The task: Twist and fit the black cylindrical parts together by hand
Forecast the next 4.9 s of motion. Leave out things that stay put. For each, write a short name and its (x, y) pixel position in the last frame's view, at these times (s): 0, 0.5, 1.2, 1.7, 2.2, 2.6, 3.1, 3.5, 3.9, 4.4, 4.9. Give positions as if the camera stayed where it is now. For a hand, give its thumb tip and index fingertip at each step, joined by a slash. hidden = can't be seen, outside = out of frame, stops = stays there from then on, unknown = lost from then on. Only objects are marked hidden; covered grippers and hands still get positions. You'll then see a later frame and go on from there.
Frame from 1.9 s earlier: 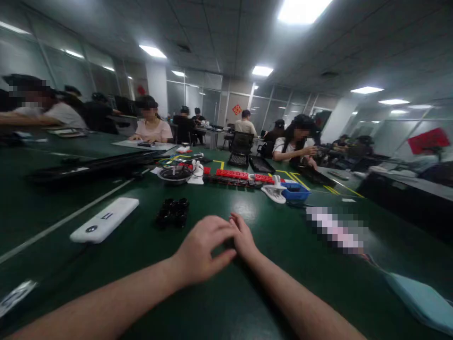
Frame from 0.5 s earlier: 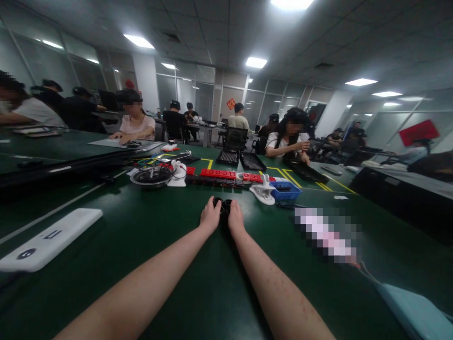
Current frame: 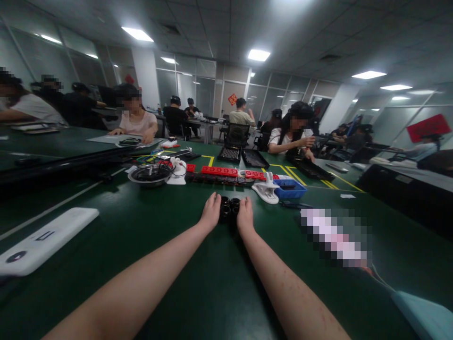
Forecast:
black cylindrical part: (225, 202) (224, 202) (194, 204) (229, 291) (243, 283) (233, 251) (239, 255) (239, 257) stops
left hand: (218, 196)/(217, 192) (220, 212)/(224, 191) (197, 212)/(195, 199) (232, 318)/(236, 277) (246, 308)/(249, 270) (237, 270)/(238, 244) (235, 272)/(238, 252) (235, 275)/(238, 254) stops
right hand: (240, 199)/(243, 195) (258, 200)/(257, 199) (254, 201)/(253, 202) (228, 229)/(230, 233) (230, 237)/(227, 230) (246, 251)/(243, 235) (236, 266)/(235, 240) (234, 269)/(236, 239) (233, 273)/(241, 230) (234, 271)/(239, 235) (231, 278)/(240, 233)

